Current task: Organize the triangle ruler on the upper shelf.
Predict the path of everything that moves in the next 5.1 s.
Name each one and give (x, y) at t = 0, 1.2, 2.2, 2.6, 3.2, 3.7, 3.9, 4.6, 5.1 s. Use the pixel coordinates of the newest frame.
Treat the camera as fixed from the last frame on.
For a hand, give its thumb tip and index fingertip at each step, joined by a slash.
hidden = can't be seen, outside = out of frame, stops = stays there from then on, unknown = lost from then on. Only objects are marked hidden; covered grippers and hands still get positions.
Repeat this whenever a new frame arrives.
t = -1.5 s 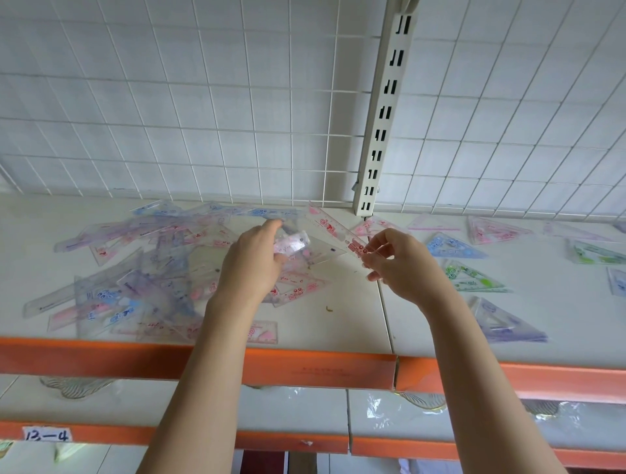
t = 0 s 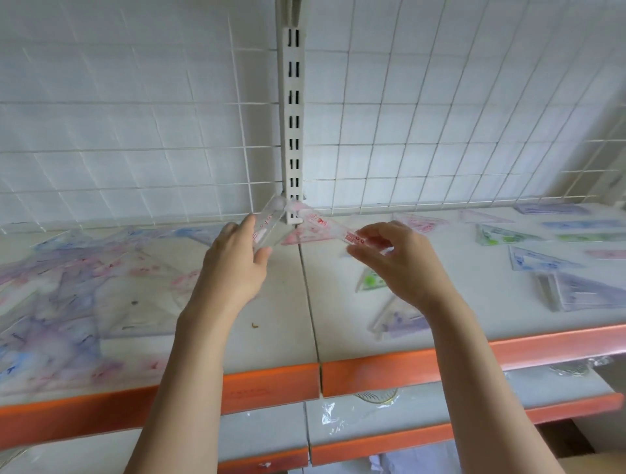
pink patterned straight ruler: (331, 225) (535, 233) (577, 254) (568, 258) (606, 257) (606, 257) (606, 257) (606, 257) hidden
pink patterned straight ruler: (268, 223) (487, 237) (571, 232) (576, 235) (609, 236) (623, 254) (613, 254) (613, 254) hidden
left hand: (267, 243)/(251, 210) (511, 253)/(503, 233) (599, 236)/(599, 217) (602, 237)/(600, 219) outside/(621, 223) outside outside (438, 254)/(417, 233) (296, 281)/(275, 269)
right hand: (350, 246)/(354, 234) (606, 247)/(598, 236) outside outside outside outside outside (464, 249)/(454, 235) (332, 277)/(328, 260)

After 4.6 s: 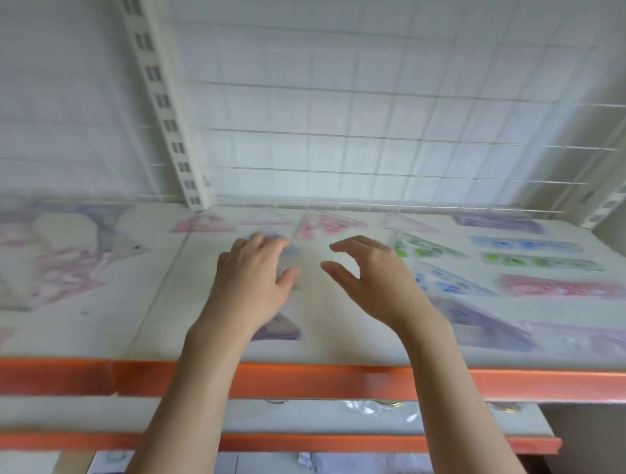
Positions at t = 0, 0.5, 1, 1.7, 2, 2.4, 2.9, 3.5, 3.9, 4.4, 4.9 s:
pink patterned triangle ruler: hidden (54, 262) (54, 262) (54, 262) (54, 262) (65, 268) (89, 247) (93, 247) (98, 264) (105, 268) (156, 252)
pink patterned triangle ruler: hidden hidden (69, 264) (69, 264) (69, 264) (69, 264) (69, 264) (88, 259) (91, 257) (68, 253) (72, 232)
left hand: (298, 262)/(287, 236) (131, 272)/(124, 257) outside outside outside outside (71, 275)/(81, 231) (80, 278)/(93, 246) (105, 274)/(109, 242) (87, 253)/(78, 242) (80, 217)/(84, 196)
right hand: (321, 260)/(328, 242) (162, 273)/(180, 254) (52, 296)/(91, 263) (52, 272)/(69, 251) (68, 288)/(90, 250) (64, 295)/(95, 265) (111, 260)/(103, 263) (98, 247)/(119, 265) (98, 275)/(133, 245) (102, 281)/(141, 226) (152, 266)/(190, 219)

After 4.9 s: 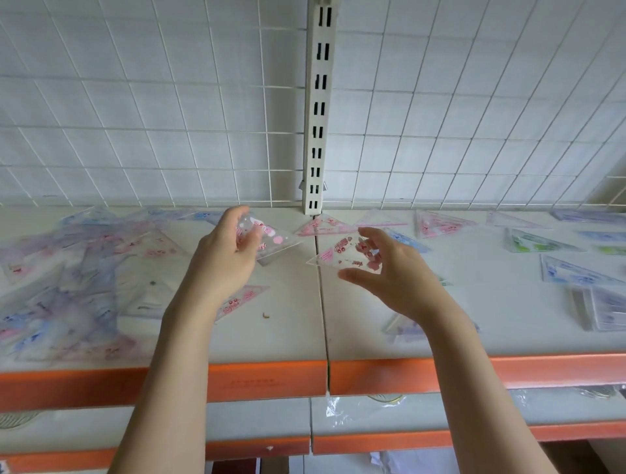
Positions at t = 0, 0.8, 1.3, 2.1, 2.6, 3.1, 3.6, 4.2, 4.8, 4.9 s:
pink patterned triangle ruler: (347, 254) (325, 223) (331, 226) stops
pink patterned triangle ruler: (262, 237) (277, 229) (326, 224) stops
pink patterned triangle ruler: (238, 298) (238, 298) (238, 298) (238, 298) (238, 298) (238, 298) (238, 298) (223, 295) (277, 227) (300, 228)
clear purplish triangle ruler: (277, 251) (277, 251) (277, 251) (277, 251) (277, 251) (277, 251) (264, 253) (279, 237) (352, 225) (381, 227)
left hand: (260, 223)/(251, 203) (288, 238)/(260, 204) (329, 233)/(309, 213) (307, 226)/(292, 207) (213, 257)/(192, 234) (205, 272)/(194, 249) (225, 308)/(218, 276) (232, 313)/(222, 280) (271, 221)/(271, 203) (295, 223)/(293, 206)
right hand: (336, 268)/(354, 222) (317, 234)/(333, 214) (365, 226)/(368, 207) (346, 234)/(347, 218) (261, 255)/(272, 230) (255, 268)/(277, 245) (276, 263)/(284, 250) (288, 228)/(290, 224) (360, 223)/(368, 197) (384, 214)/(399, 196)

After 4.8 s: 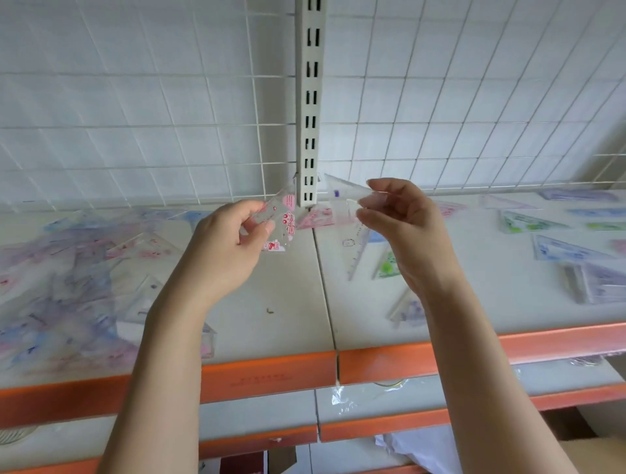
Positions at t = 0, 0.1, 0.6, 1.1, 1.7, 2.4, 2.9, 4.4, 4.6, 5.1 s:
pink patterned triangle ruler: (277, 221) (300, 221) (450, 213) (527, 238) (568, 250) (567, 215) (523, 225) (325, 214) stops
clear purplish triangle ruler: (352, 215) (382, 215) (523, 214) (584, 249) outside (598, 284) stops
left hand: (270, 215)/(268, 197) (295, 216)/(290, 198) (469, 242)/(427, 186) (546, 258)/(497, 207) (577, 270)/(538, 228) (560, 234)/(546, 245) (503, 213)/(514, 223) (301, 206)/(291, 209) (294, 206)/(284, 205) (258, 254)/(247, 246)
right hand: (360, 213)/(367, 186) (384, 203)/(399, 183) (544, 189)/(537, 186) (596, 241)/(581, 217) outside/(621, 239) (621, 282)/(600, 239) (557, 252)/(539, 231) (412, 227)/(407, 216) (387, 230)/(382, 219) (305, 260)/(300, 246)

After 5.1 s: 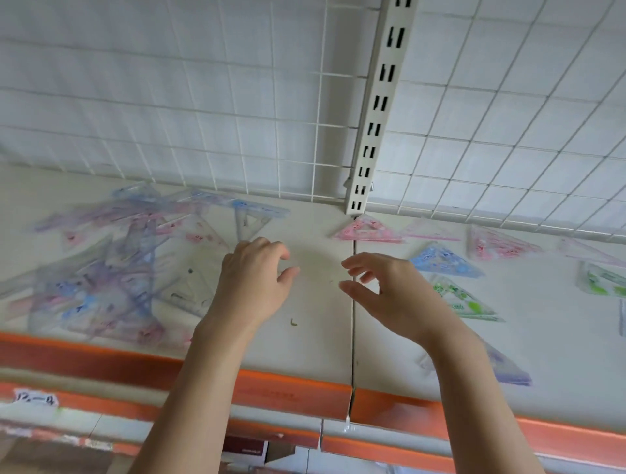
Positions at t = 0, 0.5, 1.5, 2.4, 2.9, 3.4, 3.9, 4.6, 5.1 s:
clear purplish triangle ruler: (189, 290) (189, 290) (199, 296) (187, 230) (175, 200) (215, 211) (268, 246) (494, 278) (525, 300)
blue patterned straight ruler: (243, 205) (243, 205) (243, 205) (243, 205) (243, 206) (268, 244) (341, 246) (539, 264) (612, 288)
left hand: (294, 260)/(285, 249) (208, 316)/(198, 285) (179, 313)/(208, 274) (182, 232)/(162, 227) (168, 213)/(139, 220) (204, 224)/(218, 199) (299, 282)/(279, 213) (536, 305)/(481, 262) (554, 338)/(526, 283)
right hand: (341, 279)/(338, 262) (293, 309)/(289, 287) (254, 263)/(262, 244) (257, 213)/(269, 198) (258, 218)/(274, 214) (300, 260)/(288, 257) (349, 273)/(365, 257) (582, 305)/(573, 286) outside

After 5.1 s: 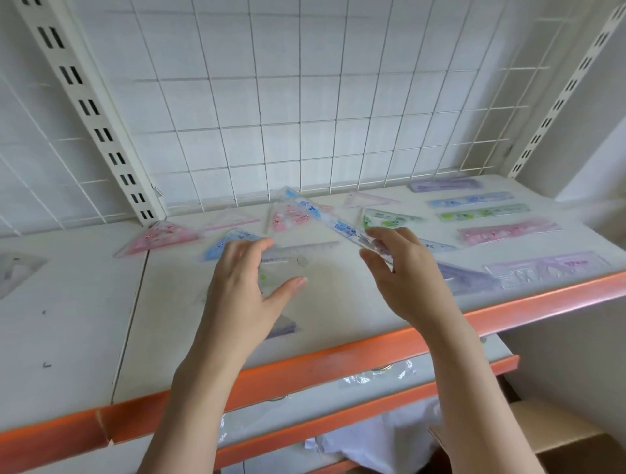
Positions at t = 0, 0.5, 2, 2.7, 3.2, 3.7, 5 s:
clear purplish triangle ruler: (282, 258) (425, 269) (436, 283) (436, 283) (436, 283) (436, 283) hidden
blue patterned straight ruler: (337, 226) (452, 218) (468, 203) (463, 209) (469, 199) (458, 203) hidden
left hand: (299, 283)/(272, 243) (446, 284)/(407, 245) (456, 239)/(430, 219) (448, 234)/(426, 214) (443, 233)/(422, 214) (430, 232)/(410, 213) outside
right hand: (365, 250)/(365, 229) (474, 247)/(470, 228) (501, 189)/(484, 186) (471, 218)/(471, 210) (480, 191)/(476, 193) (475, 183)/(464, 188) (51, 310)/(68, 286)

